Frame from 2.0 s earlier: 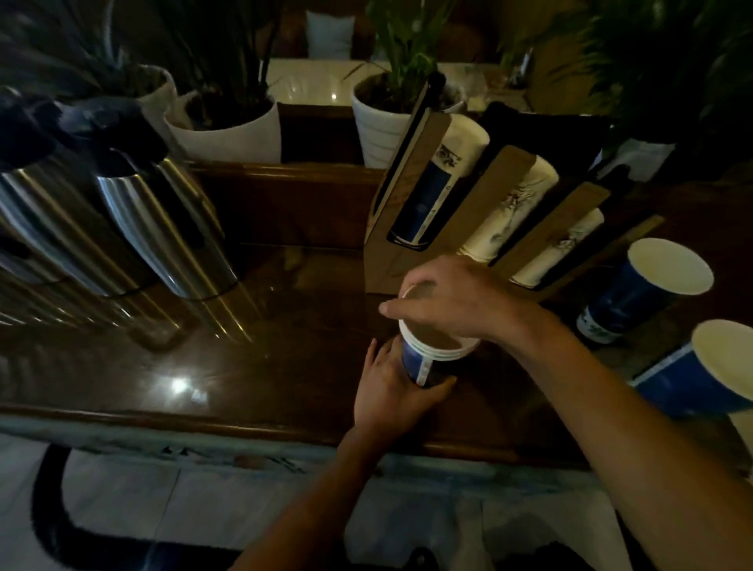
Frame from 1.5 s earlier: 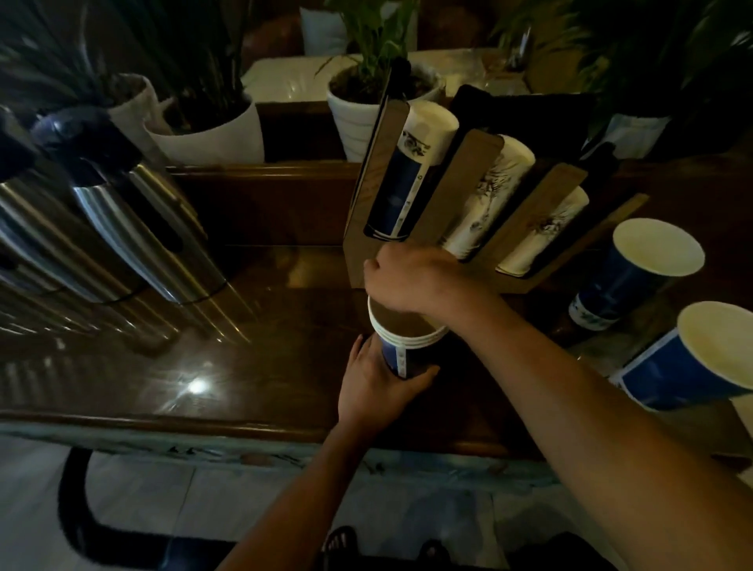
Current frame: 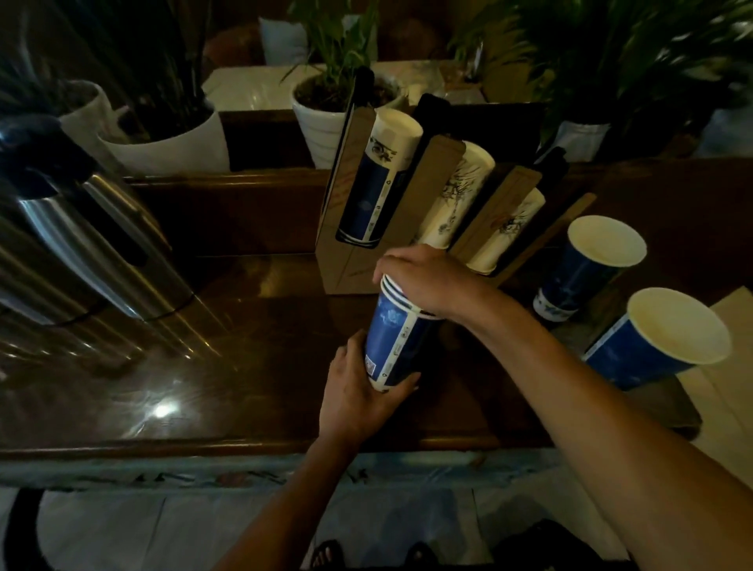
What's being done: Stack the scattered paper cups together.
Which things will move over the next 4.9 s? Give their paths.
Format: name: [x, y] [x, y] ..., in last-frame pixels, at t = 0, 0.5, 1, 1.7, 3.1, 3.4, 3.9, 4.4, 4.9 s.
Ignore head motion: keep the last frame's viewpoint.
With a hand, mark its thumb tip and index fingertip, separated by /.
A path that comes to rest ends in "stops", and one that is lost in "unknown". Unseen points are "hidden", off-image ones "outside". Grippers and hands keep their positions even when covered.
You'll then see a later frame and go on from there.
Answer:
blue paper cup: [653, 341] [653, 341] [653, 341] [600, 346] [540, 247] [497, 259] [450, 276] [432, 282] [420, 282]
left hand: [420, 378]/[368, 327] [422, 389]/[374, 330] [419, 386]/[375, 328] [415, 381]/[372, 332] [418, 382]/[377, 327] [408, 372]/[376, 325] [405, 367]/[371, 326] [402, 367]/[373, 327] [399, 364]/[375, 324]
right hand: [381, 260]/[377, 284] [413, 284]/[409, 263] [548, 329]/[542, 278] [587, 345]/[629, 289] [607, 220]/[606, 171] [530, 218]/[519, 187] [457, 246]/[447, 227] [431, 267]/[424, 247] [427, 268]/[416, 247]

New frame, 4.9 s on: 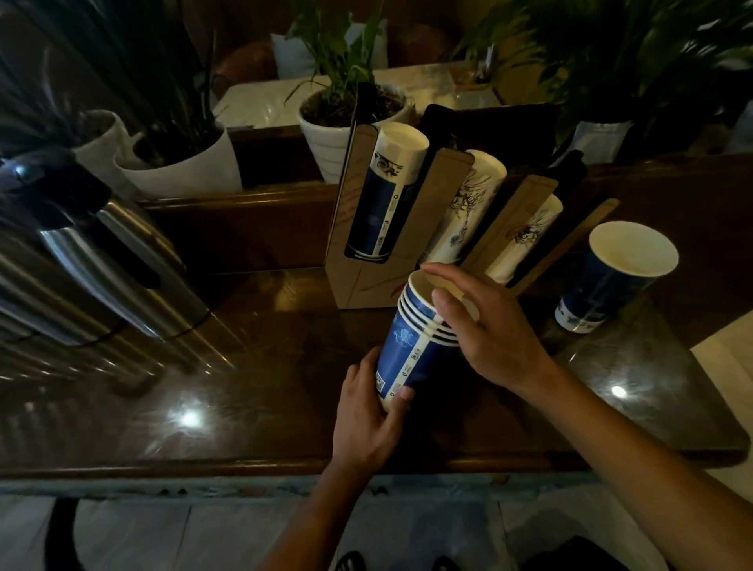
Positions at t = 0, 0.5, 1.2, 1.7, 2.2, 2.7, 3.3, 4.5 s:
stack of blue paper cups: [413, 353] [401, 376] [406, 384] [402, 386] [397, 381] [411, 387] [412, 341] [417, 357]
blue paper cup: [431, 299] [382, 324] [405, 348] [396, 338] [387, 326] [399, 322] [414, 316] [412, 316]
left hand: [411, 385]/[385, 343] [433, 394]/[390, 349] [435, 393]/[394, 351] [431, 392]/[390, 350] [435, 398]/[408, 357] [431, 256]/[446, 239] [387, 314]/[390, 284] [455, 372]/[397, 320]
right hand: [436, 288]/[425, 264] [355, 325]/[366, 304] [340, 280]/[368, 303] [336, 299]/[363, 322] [369, 303]/[378, 281] [382, 318]/[389, 297] [422, 317]/[430, 281] [425, 266]/[419, 283]

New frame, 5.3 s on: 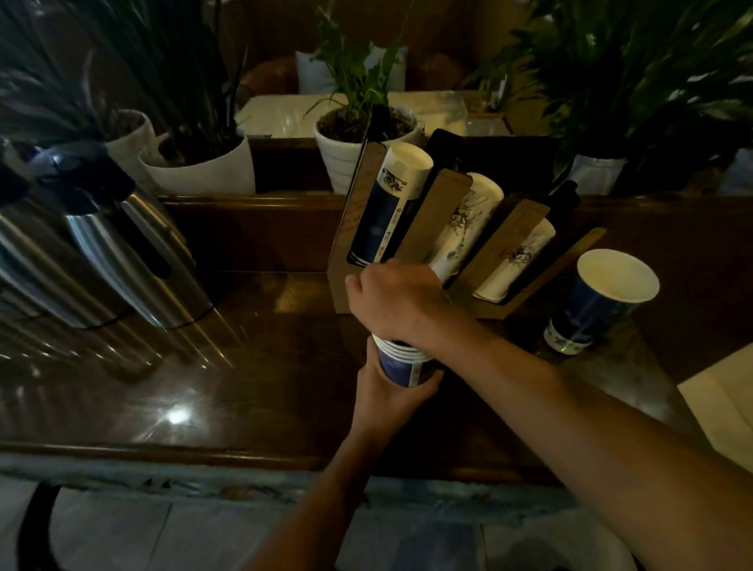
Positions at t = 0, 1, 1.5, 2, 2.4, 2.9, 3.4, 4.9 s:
stack of blue paper cups: [404, 363] [410, 360] [425, 346] [425, 346] [425, 346] [447, 344] [463, 364] [440, 357]
blue paper cup: hidden hidden [440, 298] [441, 296] [442, 294] [478, 296] hidden hidden
blue paper cup: [597, 301] [597, 301] [597, 301] [588, 320] [587, 327] [607, 313] [571, 300] [466, 305]
left hand: [440, 378]/[398, 330] [443, 386]/[402, 335] [443, 385]/[406, 331] [442, 386]/[409, 329] [446, 382]/[403, 322] [450, 386]/[419, 334] [468, 413]/[428, 344] [461, 398]/[413, 349]
right hand: [365, 291]/[367, 292] [411, 293]/[412, 264] [585, 275]/[647, 242] [590, 315]/[589, 248] [578, 315]/[580, 265] [655, 262]/[646, 235] [627, 252]/[604, 235] [451, 292]/[444, 269]

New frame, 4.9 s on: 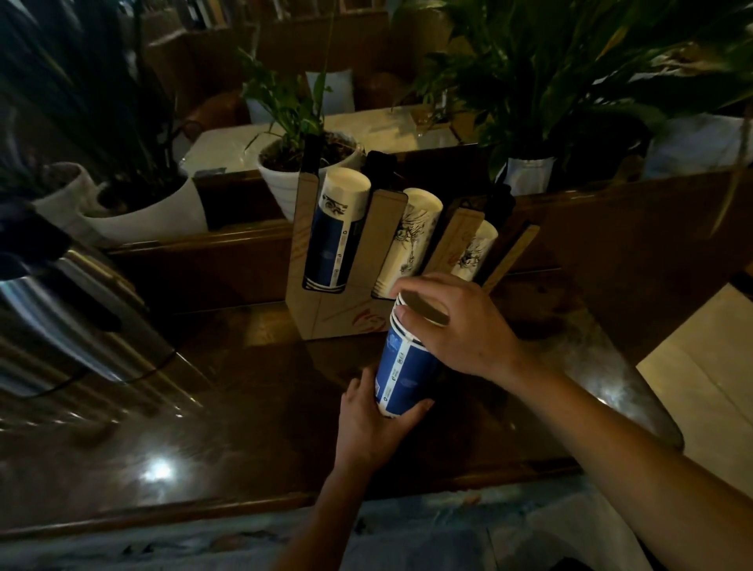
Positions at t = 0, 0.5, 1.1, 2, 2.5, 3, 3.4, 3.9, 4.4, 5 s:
stack of blue paper cups: [407, 369] [396, 388] [400, 384] [388, 392] [389, 389] [398, 390] [406, 396] [414, 388] [391, 374] [420, 420]
blue paper cup: [418, 316] [380, 331] [397, 343] [379, 345] [367, 347] hidden hidden hidden hidden hidden
left hand: [429, 407]/[381, 364] [431, 403]/[387, 365] [428, 400]/[392, 368] [424, 398]/[389, 368] [425, 398]/[389, 369] [368, 354]/[375, 318] [375, 291]/[390, 262] [427, 306]/[402, 276] [343, 315]/[341, 317] [368, 409]/[402, 424]
right hand: [400, 305]/[393, 283] [353, 346]/[362, 328] [314, 292]/[344, 289] [321, 303]/[350, 321] [337, 317]/[342, 310] [345, 310]/[352, 294] [369, 302]/[371, 292] [399, 283]/[375, 289] [440, 347]/[424, 365] [467, 339]/[453, 342]

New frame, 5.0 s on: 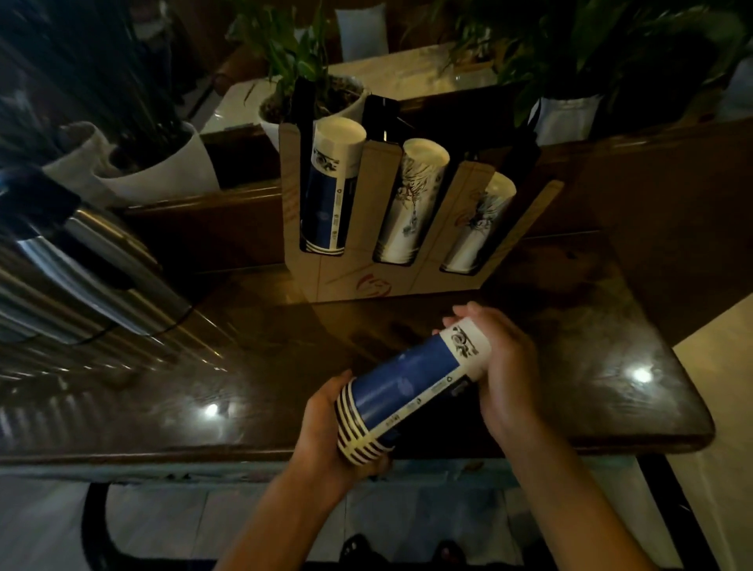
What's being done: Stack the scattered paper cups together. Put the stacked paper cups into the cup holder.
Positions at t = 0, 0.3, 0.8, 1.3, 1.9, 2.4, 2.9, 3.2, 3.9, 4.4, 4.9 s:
stack of blue paper cups: [409, 391] [424, 387] [413, 375] [412, 371] [387, 360] [396, 283] [394, 150] [379, 21] [353, 13] [346, 81] [331, 144]
left hand: [359, 376]/[394, 392] [381, 394]/[422, 391] [354, 383]/[395, 368] [363, 387]/[392, 381] [329, 369]/[340, 358] [313, 350]/[286, 321] [319, 353]/[295, 323] stops
right hand: [464, 310]/[452, 312] [458, 292]/[488, 283] [428, 302]/[442, 301] [422, 302]/[443, 302] [431, 287]/[434, 294] [455, 185]/[448, 193] outside/[397, 51] outside outside outside [336, 48]/[351, 37]

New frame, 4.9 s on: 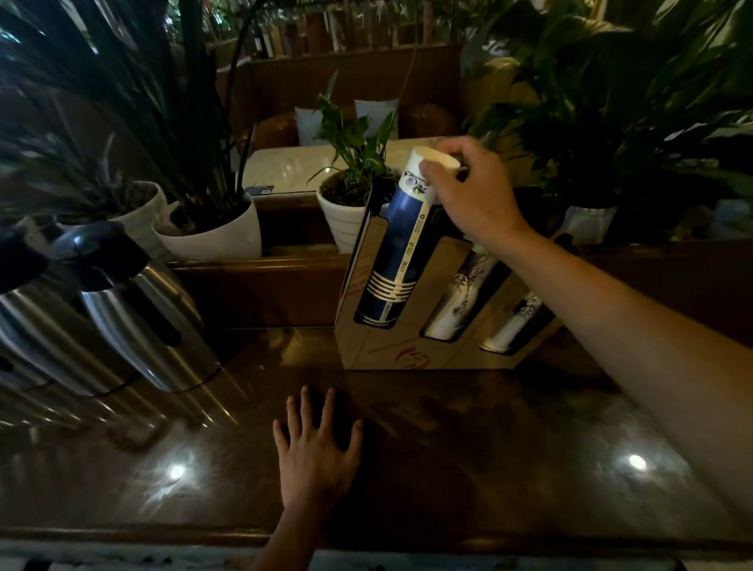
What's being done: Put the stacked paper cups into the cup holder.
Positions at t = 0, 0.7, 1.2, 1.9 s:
stack of blue paper cups: [404, 233] [392, 258] [386, 265] [392, 262]
right hand: [424, 162]/[432, 152] [410, 212]/[414, 185] [409, 215]/[412, 183] [407, 216]/[405, 185]

